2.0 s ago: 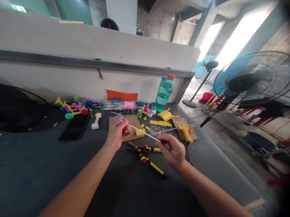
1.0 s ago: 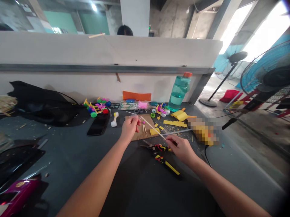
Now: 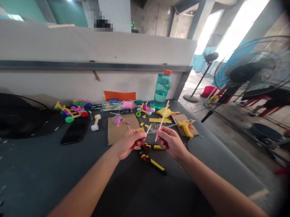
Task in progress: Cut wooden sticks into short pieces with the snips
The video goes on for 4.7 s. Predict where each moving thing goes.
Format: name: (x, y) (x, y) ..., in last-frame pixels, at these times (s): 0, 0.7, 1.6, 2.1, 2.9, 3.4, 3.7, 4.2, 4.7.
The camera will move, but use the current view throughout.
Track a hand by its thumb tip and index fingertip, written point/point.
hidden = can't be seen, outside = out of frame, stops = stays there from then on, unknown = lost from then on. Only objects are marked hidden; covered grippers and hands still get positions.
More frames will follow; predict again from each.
long wooden stick: (162, 121) (162, 127) (160, 125) (161, 124) (162, 127) (160, 128) stops
short wooden stick piece: (148, 130) (152, 141) (150, 142) (132, 124) (150, 137) (151, 143) stops
left hand: (147, 133)/(144, 140) (153, 139)/(151, 146) (153, 146)/(150, 150) (135, 127)/(135, 130) (151, 142)/(149, 146) (153, 142)/(153, 149) (152, 145)/(152, 150) (153, 148)/(153, 150) (153, 149)/(153, 152)
right hand: (158, 131)/(160, 135) (155, 135)/(156, 138) (150, 141)/(150, 143) (157, 138)/(154, 126) (162, 127)/(161, 128) (153, 135)/(153, 138) (155, 134)/(154, 137) (155, 134)/(155, 138) (155, 134)/(155, 139)

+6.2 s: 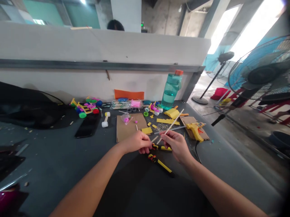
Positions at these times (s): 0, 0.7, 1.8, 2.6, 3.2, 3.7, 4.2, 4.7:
long wooden stick: (170, 127) (158, 129) (104, 140) hidden hidden hidden hidden hidden
yellow and black snips: (156, 155) (156, 155) (169, 134) (164, 144) (163, 146) stops
short wooden stick piece: (155, 139) hidden hidden (146, 127) stops
left hand: (152, 144)/(151, 149) (146, 129)/(151, 124) (140, 123)/(141, 128) (149, 129)/(149, 135) (149, 130)/(148, 137) (149, 130)/(146, 138) (149, 129)/(147, 136) (148, 129)/(147, 136)
right hand: (161, 135)/(160, 134) (158, 139)/(155, 139) (167, 140)/(165, 132) (165, 156)/(164, 145) (164, 158)/(164, 148) (164, 158)/(165, 149) (162, 157)/(163, 147) (163, 158)/(163, 147)

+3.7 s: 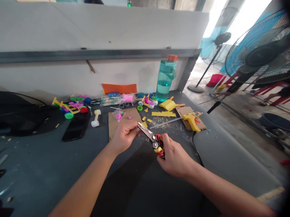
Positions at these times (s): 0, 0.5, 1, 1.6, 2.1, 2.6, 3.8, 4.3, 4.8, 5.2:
right hand: (161, 155)/(161, 146) (158, 155)/(159, 144) (159, 155)/(159, 143) (159, 157)/(160, 148) (158, 155)/(158, 143) (158, 158)/(158, 148) (158, 156)/(158, 145) (156, 161)/(156, 148) (158, 158)/(159, 148) (157, 155)/(159, 145)

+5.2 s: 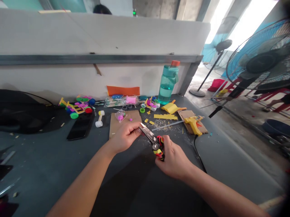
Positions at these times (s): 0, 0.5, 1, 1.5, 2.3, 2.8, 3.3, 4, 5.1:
yellow and black snips: (157, 146) (157, 149) (157, 147) (156, 147) (157, 148) (155, 145) (156, 147) (164, 133) (158, 142)
short wooden stick piece: (140, 126) (140, 127) (140, 126) (139, 126) (140, 125) (140, 125) (141, 125) hidden (125, 130)
left hand: (143, 130)/(145, 136) (143, 130)/(143, 138) (144, 129)/(147, 135) (143, 129)/(143, 136) (145, 129)/(144, 137) (143, 127)/(141, 135) (143, 128)/(141, 136) (142, 129)/(142, 140) (115, 107)/(123, 107)
right hand: (160, 156)/(161, 146) (159, 158)/(160, 148) (159, 156)/(159, 143) (159, 157)/(159, 145) (159, 158)/(160, 150) (157, 156)/(158, 146) (157, 158)/(158, 148) (164, 141)/(168, 134) (156, 147)/(162, 134)

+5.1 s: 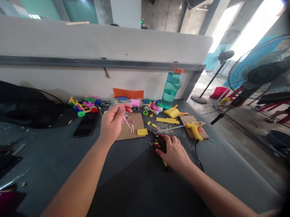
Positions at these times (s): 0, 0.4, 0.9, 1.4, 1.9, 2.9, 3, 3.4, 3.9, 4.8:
long wooden stick: (126, 122) (150, 118) (182, 136) (179, 138) (175, 134) (174, 131) (174, 132) (173, 132) (173, 133) (178, 129)
yellow and black snips: (160, 144) (159, 146) (165, 151) stops
short wooden stick piece: (131, 129) (131, 129) (131, 129) (132, 125) (165, 144) (164, 142) stops
left hand: (125, 107)/(131, 108) (129, 111)/(132, 110) (135, 124)/(132, 126) (132, 127)/(131, 130) (163, 146)/(162, 147) (162, 141)/(164, 149) (163, 143)/(164, 149) (164, 142)/(164, 149) (165, 144)/(166, 149) (162, 141)/(164, 148)
right hand: (158, 149)/(164, 137) (160, 145)/(159, 135) (178, 135)/(173, 135) (171, 137)/(168, 135) (176, 131)/(175, 134) (168, 136)/(166, 139) (168, 136)/(166, 139) (168, 136)/(166, 139) (168, 136)/(165, 139) (169, 135)/(168, 138)

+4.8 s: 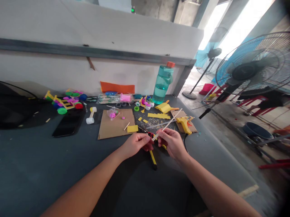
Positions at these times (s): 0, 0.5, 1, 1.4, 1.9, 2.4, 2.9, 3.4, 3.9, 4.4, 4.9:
long wooden stick: (168, 125) (170, 123) (174, 127) (174, 127) (162, 125) (136, 105) (143, 107) (149, 109) (149, 110) (149, 111) (151, 109)
yellow and black snips: (153, 149) (153, 149) (153, 149) (153, 149) (153, 149) (153, 140) (151, 139) (149, 140) (150, 140) (153, 137) (152, 139)
left hand: (152, 137)/(154, 144) (157, 139)/(157, 147) (152, 138)/(152, 143) (152, 140)/(153, 144) (147, 136)/(149, 140) (124, 120)/(127, 120) (127, 121)/(128, 123) (130, 123)/(132, 125) (132, 125)/(134, 127) (122, 124)/(120, 123) (132, 117)/(135, 121)
right hand: (159, 131)/(158, 134) (156, 135)/(155, 136) (156, 136)/(155, 134) (156, 136)/(155, 137) (151, 139)/(152, 134) (157, 151)/(160, 133) (156, 151)/(152, 134) (155, 152)/(151, 136) (156, 151)/(150, 141) (158, 146)/(153, 138) (158, 148)/(152, 139)

